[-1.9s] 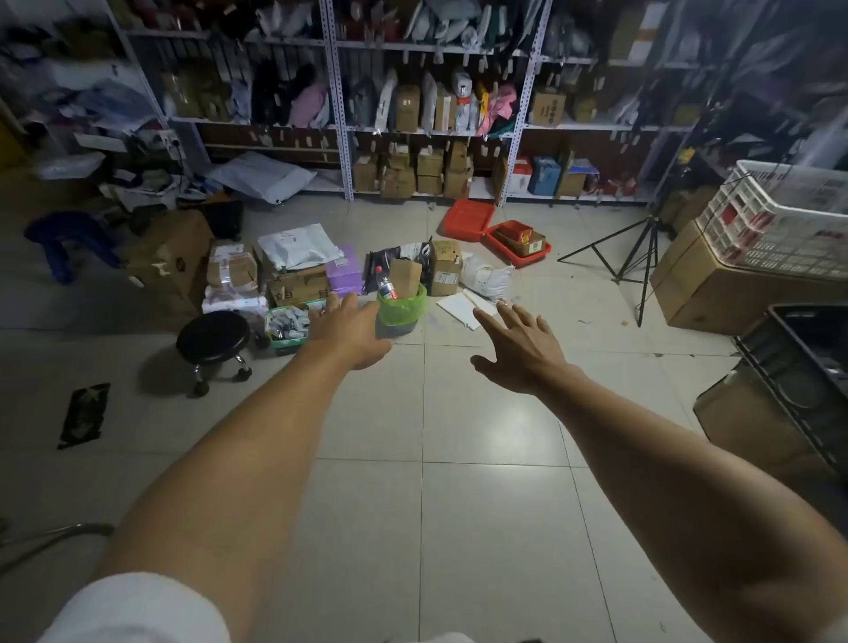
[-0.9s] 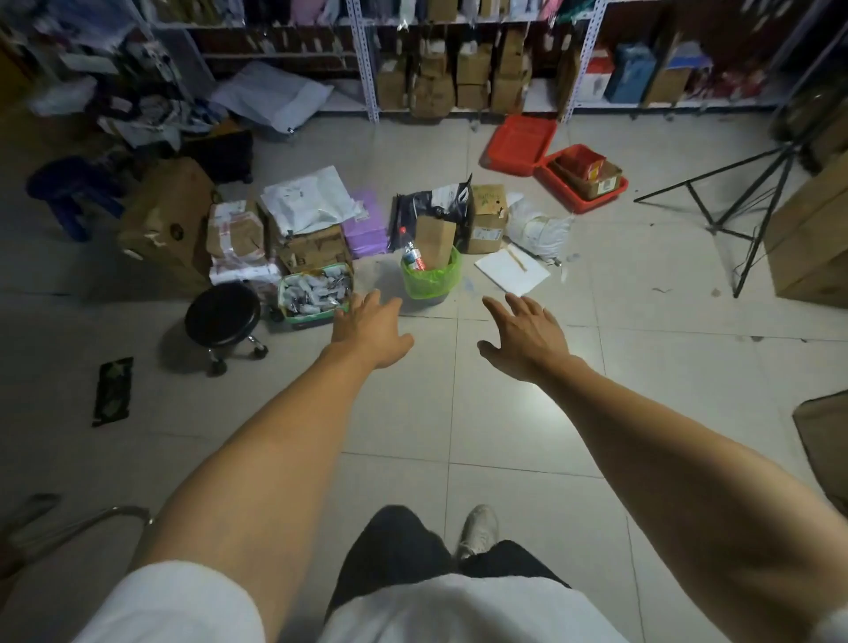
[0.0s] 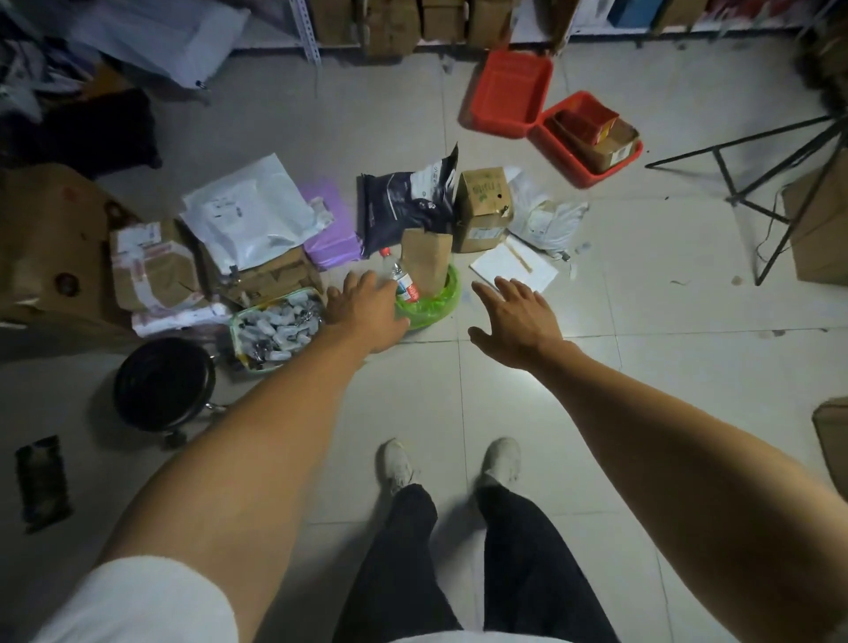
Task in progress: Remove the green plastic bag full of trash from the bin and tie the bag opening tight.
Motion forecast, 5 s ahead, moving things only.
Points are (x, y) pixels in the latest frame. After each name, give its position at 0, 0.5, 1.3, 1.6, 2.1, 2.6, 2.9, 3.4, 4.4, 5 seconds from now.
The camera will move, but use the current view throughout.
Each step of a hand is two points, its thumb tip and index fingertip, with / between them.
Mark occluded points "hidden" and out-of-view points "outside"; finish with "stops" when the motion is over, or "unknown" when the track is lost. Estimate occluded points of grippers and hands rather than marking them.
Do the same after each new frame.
green plastic trash bag: (431, 305) (431, 305) (431, 305) (431, 305) (424, 309) (426, 309) (425, 309) (425, 304) (424, 294) (418, 281)
left hand: (407, 320)/(392, 287) (415, 305)/(403, 285) (415, 298)/(408, 277) (417, 303)/(410, 282) (397, 296)/(389, 290) (388, 294)/(392, 298) (391, 300)/(391, 301) (384, 298)/(389, 298) (384, 280)/(385, 274) (367, 246)/(368, 239)
right hand: (469, 328)/(478, 277) (455, 309)/(461, 282) (440, 300)/(444, 282) (442, 299)/(442, 293) (458, 285)/(456, 292) (460, 285)/(460, 290) (458, 289)/(461, 294) (462, 292)/(464, 294) (464, 274)/(460, 269) (459, 245)/(459, 229)

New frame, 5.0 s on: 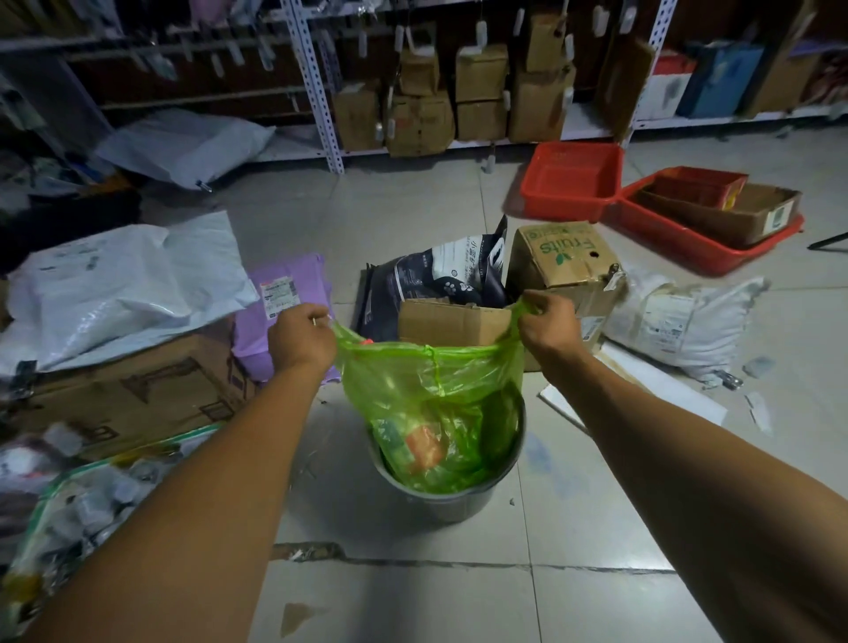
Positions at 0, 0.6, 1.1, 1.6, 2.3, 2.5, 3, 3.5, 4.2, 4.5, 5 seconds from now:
green plastic trash bag: (435, 410) (443, 405) (439, 400) (443, 385) (439, 363) (440, 366) (456, 370) (461, 372) (453, 378) (448, 382) (448, 387)
left hand: (318, 322)/(325, 310) (316, 352)/(321, 344) (318, 299)/(323, 300) (309, 214)/(317, 222) (359, 166)/(358, 175) (391, 195)/(381, 169) (464, 234)/(461, 204) (494, 221)/(507, 226) (468, 225)/(482, 242) (450, 238)/(466, 257) (449, 237)/(464, 264)
right hand: (528, 324)/(525, 294) (545, 319)/(545, 309) (526, 272)/(515, 288) (537, 213)/(531, 235) (518, 171)/(518, 159) (510, 169)/(513, 159) (492, 145)/(504, 146) (506, 130)/(513, 136) (473, 247)/(487, 240) (491, 254)/(502, 258) (459, 266)/(470, 256)

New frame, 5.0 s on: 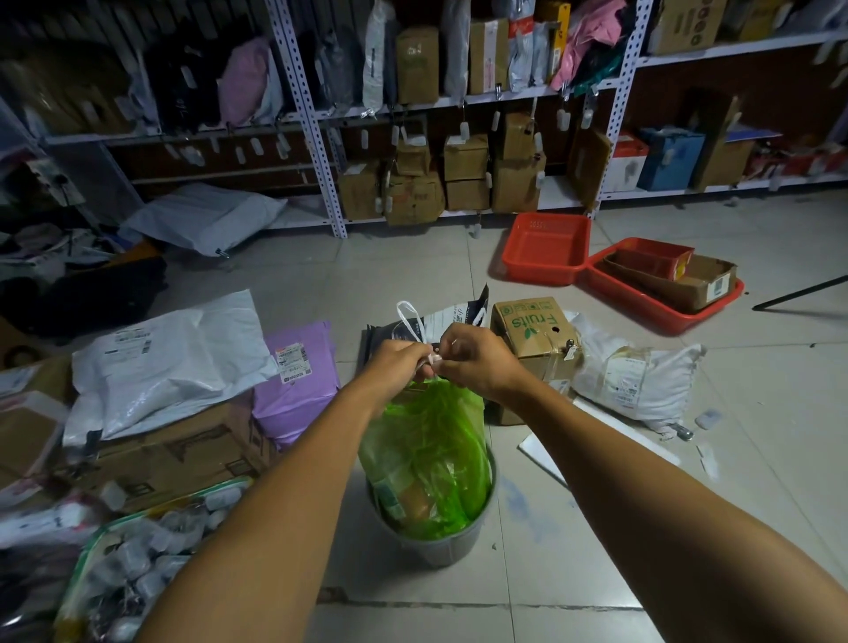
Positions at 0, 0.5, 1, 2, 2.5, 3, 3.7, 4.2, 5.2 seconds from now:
left hand: (428, 346)/(439, 366) (416, 348)/(429, 365) (420, 357)/(428, 376) (423, 393)/(426, 378) (424, 380)/(427, 374) (399, 373)/(411, 376) (413, 362)/(411, 387) (354, 385)/(363, 400) (371, 384)/(361, 391)
right hand: (435, 366)/(443, 359) (456, 370)/(467, 372) (424, 379)/(432, 375) (446, 367)/(439, 378) (445, 362)/(439, 370) (443, 378)/(432, 389) (445, 367)/(442, 366) (502, 382)/(492, 390) (501, 387)/(510, 371)

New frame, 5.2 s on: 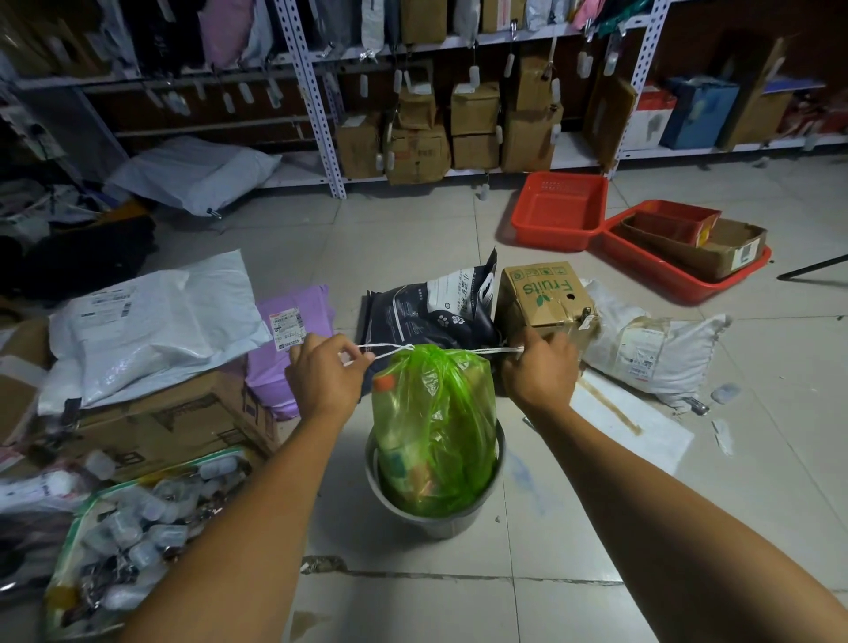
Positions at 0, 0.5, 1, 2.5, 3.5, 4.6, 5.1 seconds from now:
green plastic trash bag: (435, 430) (436, 429) (443, 434) (443, 440) (442, 441) stops
left hand: (369, 353)/(358, 360) (389, 350)/(379, 387) (432, 337)/(433, 352) (444, 359)/(446, 376) (428, 345)/(445, 354) (425, 352)/(432, 363) (428, 370)/(419, 365)
right hand: (513, 358)/(522, 340) (502, 367)/(501, 385) (455, 339)/(454, 348) (469, 317)/(464, 319) (438, 339)/(439, 349) (426, 366)/(436, 371) (429, 361)/(428, 372)

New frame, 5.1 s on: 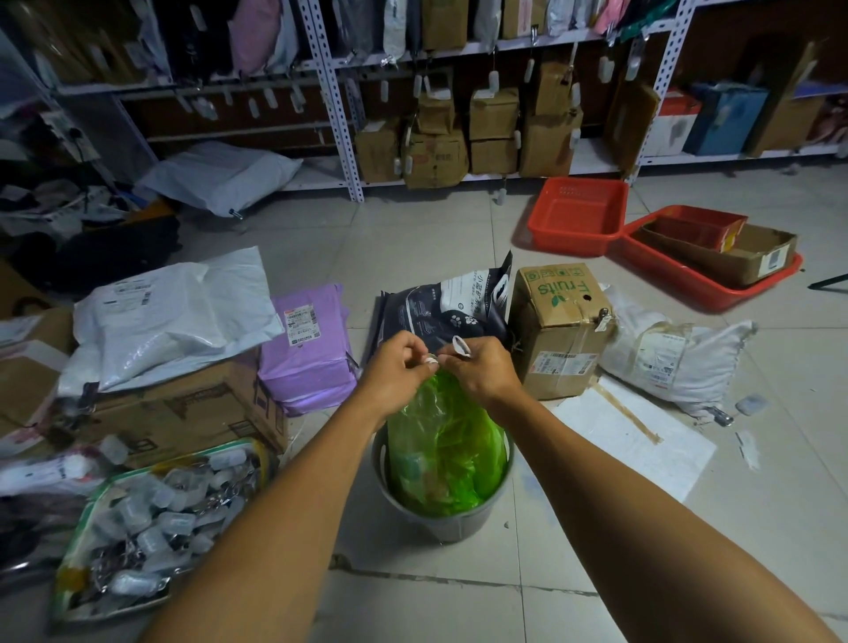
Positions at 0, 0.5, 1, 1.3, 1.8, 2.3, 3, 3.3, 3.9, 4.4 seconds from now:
green plastic trash bag: (447, 441) (448, 443) (450, 443) (448, 444) (446, 437) (445, 438) (441, 443) (437, 432) (415, 378) hidden
left hand: (437, 363)/(429, 358) (440, 362)/(430, 361) (434, 365)/(445, 362) (447, 370)/(446, 363) (412, 370)/(412, 377) (408, 365)/(408, 375) (391, 370)/(399, 371) (377, 365)/(382, 359) (326, 297)/(335, 288) unknown
right hand: (439, 355)/(438, 365) (450, 362)/(448, 376) (450, 365)/(448, 378) (452, 361)/(442, 370) (483, 366)/(489, 380) (487, 370)/(496, 384) (441, 374)/(444, 362) (448, 351)/(447, 348) (424, 211)/(421, 215) unknown

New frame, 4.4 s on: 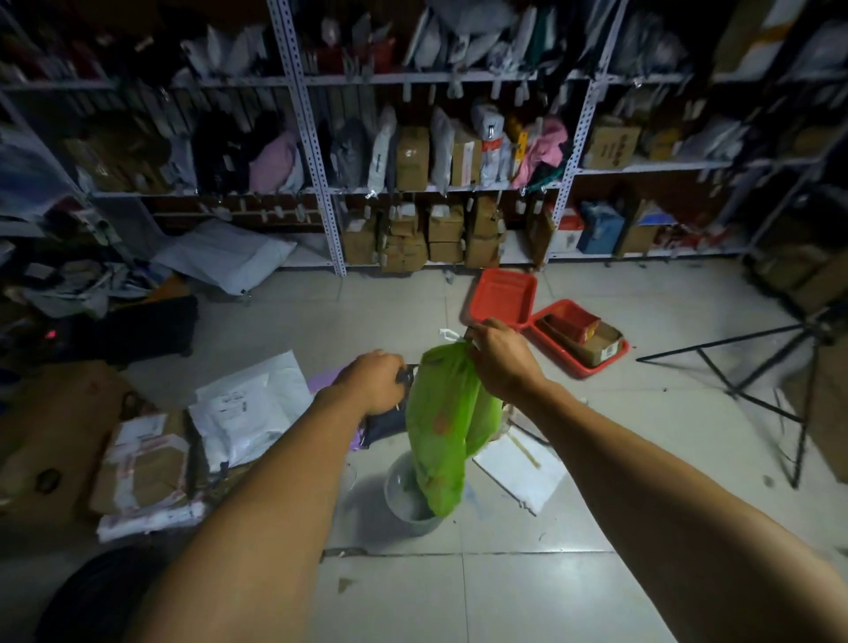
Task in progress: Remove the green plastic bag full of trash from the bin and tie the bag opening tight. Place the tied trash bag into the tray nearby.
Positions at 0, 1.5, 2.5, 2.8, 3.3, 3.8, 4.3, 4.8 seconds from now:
green plastic trash bag: (448, 418) hidden hidden hidden outside outside outside outside

